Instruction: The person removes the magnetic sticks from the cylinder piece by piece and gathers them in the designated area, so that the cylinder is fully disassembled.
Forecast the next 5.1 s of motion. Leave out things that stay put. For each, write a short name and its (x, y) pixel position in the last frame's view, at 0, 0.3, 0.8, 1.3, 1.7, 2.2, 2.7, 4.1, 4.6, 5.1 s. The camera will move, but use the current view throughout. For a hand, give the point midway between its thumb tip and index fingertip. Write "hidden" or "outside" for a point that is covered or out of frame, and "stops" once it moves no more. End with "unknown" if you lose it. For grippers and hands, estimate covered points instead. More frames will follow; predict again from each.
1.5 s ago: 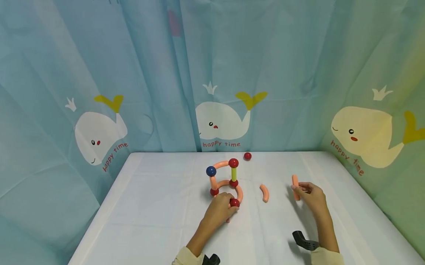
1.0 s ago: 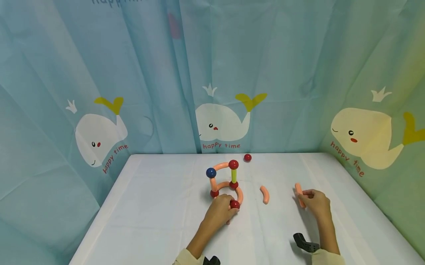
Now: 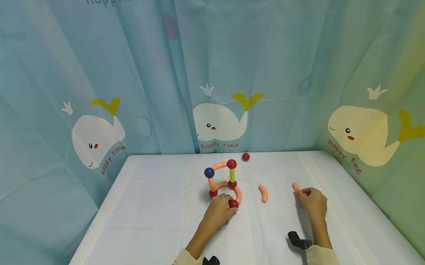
left hand: (243, 207) (243, 207) (243, 207) (243, 207) (243, 206) (243, 207) (243, 207) (216, 169) (218, 170) (220, 175)
right hand: (309, 193) (309, 192) (310, 191) (309, 192) (310, 191) (310, 191) (312, 189) (241, 198) (241, 204) (243, 199)

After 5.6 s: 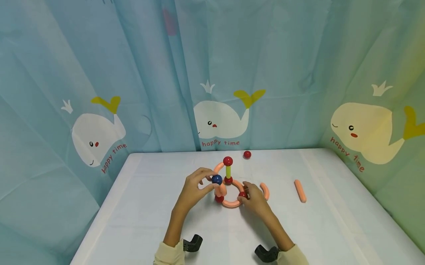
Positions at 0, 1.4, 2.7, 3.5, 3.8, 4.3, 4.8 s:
curved orange magnetic stick: (223, 189) (236, 193) (236, 192) (236, 192) (236, 191) (238, 191) (239, 188)
left hand: (226, 180) (237, 187) stops

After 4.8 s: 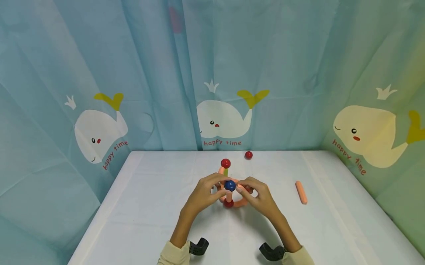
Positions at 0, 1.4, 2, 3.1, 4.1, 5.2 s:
curved orange magnetic stick: (241, 188) (275, 192) stops
curved orange magnetic stick: (221, 172) (221, 172) (221, 172) (221, 172) (221, 172) (224, 185)
right hand: (246, 188) (281, 186) (286, 192) (283, 189) (254, 191) (251, 186)

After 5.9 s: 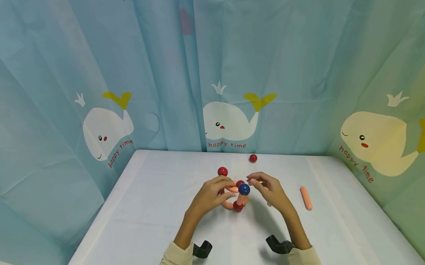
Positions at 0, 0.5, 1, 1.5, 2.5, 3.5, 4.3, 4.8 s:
curved orange magnetic stick: (229, 188) (230, 188) (228, 186) (228, 186) (226, 189) (220, 187) stops
left hand: (243, 191) (244, 190) (243, 189) (243, 189) (240, 193) (233, 187) (228, 185) (229, 185)
right hand: (257, 180) (251, 191) (250, 189) (249, 187) (249, 185) (254, 179) (240, 165) (231, 171)

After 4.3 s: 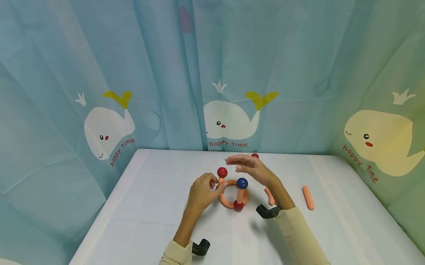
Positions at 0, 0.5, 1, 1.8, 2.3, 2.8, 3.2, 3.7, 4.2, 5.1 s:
curved orange magnetic stick: (220, 184) (219, 183) (216, 182) (214, 182) (212, 184) (194, 182) (187, 185) (187, 186) (189, 187) (188, 189)
left hand: (229, 185) (229, 185) (227, 178) (226, 177) (224, 179) (207, 180) (200, 183) (198, 185) (200, 185) (228, 177)
right hand: (241, 164) (231, 170) stops

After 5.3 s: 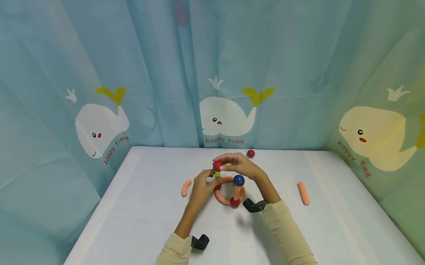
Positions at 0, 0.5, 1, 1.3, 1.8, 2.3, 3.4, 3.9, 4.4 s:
red magnetic ball: (218, 166) (218, 166) (218, 166) (218, 166) (218, 165) (222, 155) (261, 156) stops
right hand: (226, 165) (225, 167) (225, 168) (226, 167) (224, 167) (229, 157) (268, 156) stops

